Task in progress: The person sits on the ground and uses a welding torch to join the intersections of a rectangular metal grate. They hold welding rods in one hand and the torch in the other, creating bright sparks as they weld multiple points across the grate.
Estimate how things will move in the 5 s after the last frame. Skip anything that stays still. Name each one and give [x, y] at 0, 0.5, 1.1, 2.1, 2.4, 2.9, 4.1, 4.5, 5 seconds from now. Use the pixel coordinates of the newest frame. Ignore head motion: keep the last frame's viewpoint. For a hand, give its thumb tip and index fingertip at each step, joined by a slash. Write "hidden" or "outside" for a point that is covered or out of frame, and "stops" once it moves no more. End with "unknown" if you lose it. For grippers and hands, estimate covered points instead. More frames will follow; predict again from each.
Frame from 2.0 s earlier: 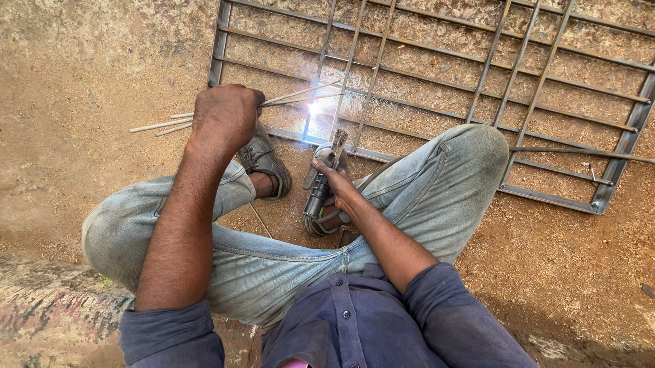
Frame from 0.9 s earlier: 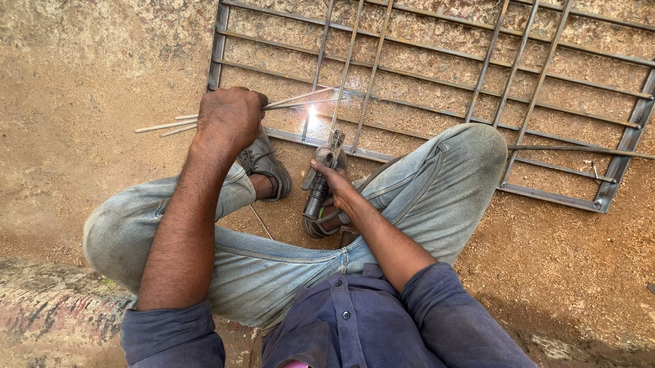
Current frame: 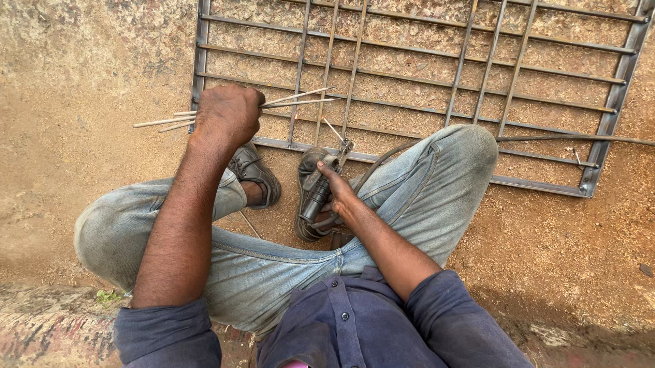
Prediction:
bunch of welding rods: [235, 109] [236, 110] [237, 111] [237, 111] [240, 109] [246, 105] [271, 99] stops
left hand: [257, 113]/[253, 109] [261, 115]/[254, 111] [245, 114]/[253, 108] [256, 113]/[253, 110] [257, 110]/[256, 109] [267, 106]/[267, 108] [286, 100]/[286, 100] stops
right hand: [318, 160]/[317, 174] [319, 160]/[318, 175] [317, 161]/[312, 172] [314, 161]/[316, 173] [313, 161]/[312, 172] [321, 157]/[318, 167] [333, 157]/[326, 166] stops

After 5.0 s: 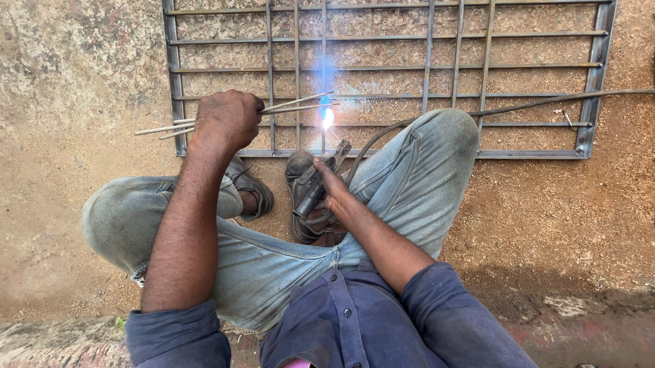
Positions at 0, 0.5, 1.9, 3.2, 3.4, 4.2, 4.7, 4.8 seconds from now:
bunch of welding rods: [237, 116] [235, 117] [159, 60] [122, 45] [182, 41] [296, 31] [332, 3] [335, 4]
welding torch (electrode holder): [318, 182] [319, 181] [497, 36] [522, 137] [528, 117] [494, 90] [462, 63] [464, 63]
left hand: [254, 114]/[252, 113] [253, 118]/[250, 117] [166, 66]/[179, 59] [126, 37]/[142, 37] [193, 44]/[203, 44] [309, 32]/[311, 23] [344, 4]/[339, 11] [347, 8]/[340, 14]
right hand: [316, 157]/[314, 168] [315, 156]/[314, 166] [522, 33]/outside [498, 150]/[555, 136] [504, 133]/[560, 102] [485, 88]/[487, 87] [447, 68]/[453, 63] [450, 64]/[455, 62]

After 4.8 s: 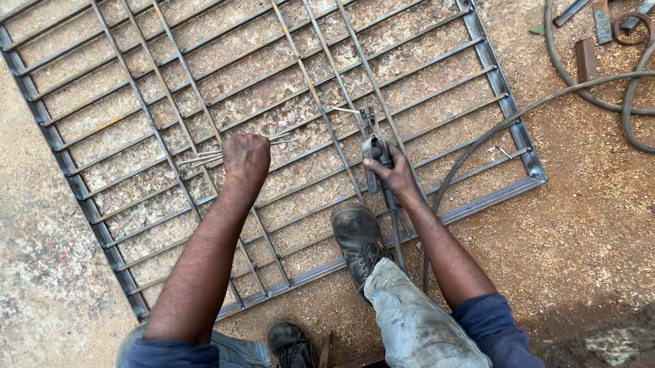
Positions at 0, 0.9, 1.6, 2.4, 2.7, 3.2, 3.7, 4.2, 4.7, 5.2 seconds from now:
bunch of welding rods: [237, 152] [263, 137] [273, 130] stops
welding torch (electrode holder): [378, 152] [373, 152] [369, 152] [370, 153] [370, 150] [370, 152] [370, 152] [371, 151] [373, 151] [395, 141]
left hand: [250, 150]/[247, 157] [269, 142]/[261, 146] [282, 142]/[277, 147] [282, 137]/[274, 140] [281, 142]/[279, 144] [284, 136]/[273, 143] [282, 137]/[274, 139] [286, 134]/[276, 142] [285, 134]/[275, 138] [280, 137]/[273, 139]
right hand: [365, 161]/[369, 152] [359, 153]/[364, 145] [354, 153]/[359, 146] [353, 154]/[361, 143] [355, 153]/[361, 137] [353, 154]/[360, 146] [353, 154]/[360, 146] [354, 153]/[359, 144] [362, 151]/[367, 134] [382, 137]/[386, 132]

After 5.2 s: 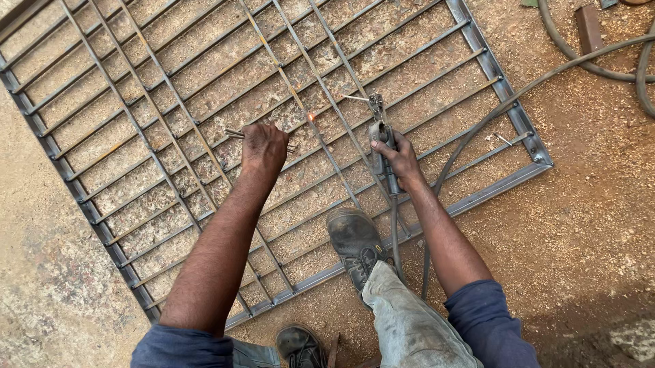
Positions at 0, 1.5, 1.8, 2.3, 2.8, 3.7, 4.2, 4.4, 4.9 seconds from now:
welding torch (electrode holder): [383, 140] [379, 144] [379, 144] [379, 142] [380, 143] [401, 128] stops
left hand: [270, 147]/[262, 150] [272, 146]/[267, 143] [272, 146]/[271, 140] [270, 147]/[264, 147] stops
right hand: [367, 138]/[373, 131] [362, 139]/[368, 135] [361, 141]/[366, 136] [361, 141]/[368, 134] [360, 141]/[366, 134] [387, 121]/[390, 117] stops

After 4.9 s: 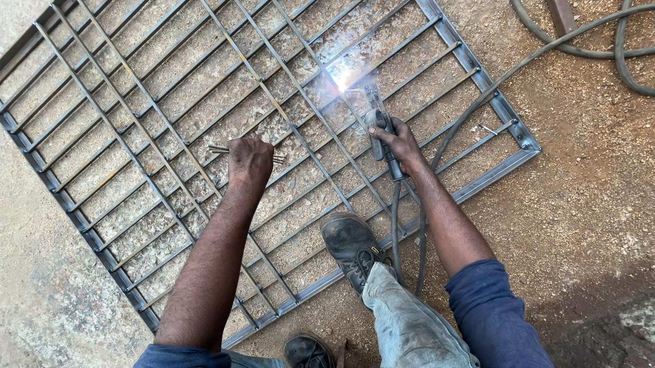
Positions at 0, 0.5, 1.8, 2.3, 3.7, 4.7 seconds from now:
welding torch (electrode holder): [381, 129] [381, 129] [415, 165] [382, 200] [376, 207] [376, 207]
right hand: [365, 126]/[371, 123] [366, 126]/[371, 122] [411, 197]/[429, 148] [373, 213]/[378, 197] [364, 217]/[379, 189] [365, 220]/[371, 203]

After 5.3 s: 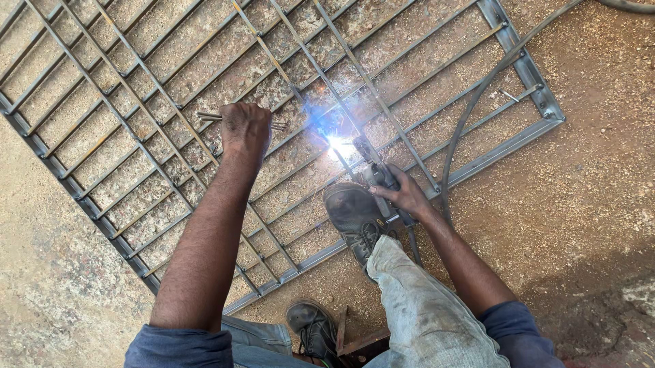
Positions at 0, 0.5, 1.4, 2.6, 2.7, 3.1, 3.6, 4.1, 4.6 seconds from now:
welding torch (electrode holder): [382, 178] [384, 177] [397, 165] [398, 166] [397, 165] [397, 165] [399, 161] [423, 148] [421, 147]
right hand: [370, 191]/[376, 170] [371, 186]/[386, 153] [387, 174]/[394, 159] [385, 174]/[391, 160] [384, 175]/[391, 156] [385, 175]/[393, 155] [388, 171]/[394, 156] [412, 156]/[418, 144] [405, 153]/[413, 140]

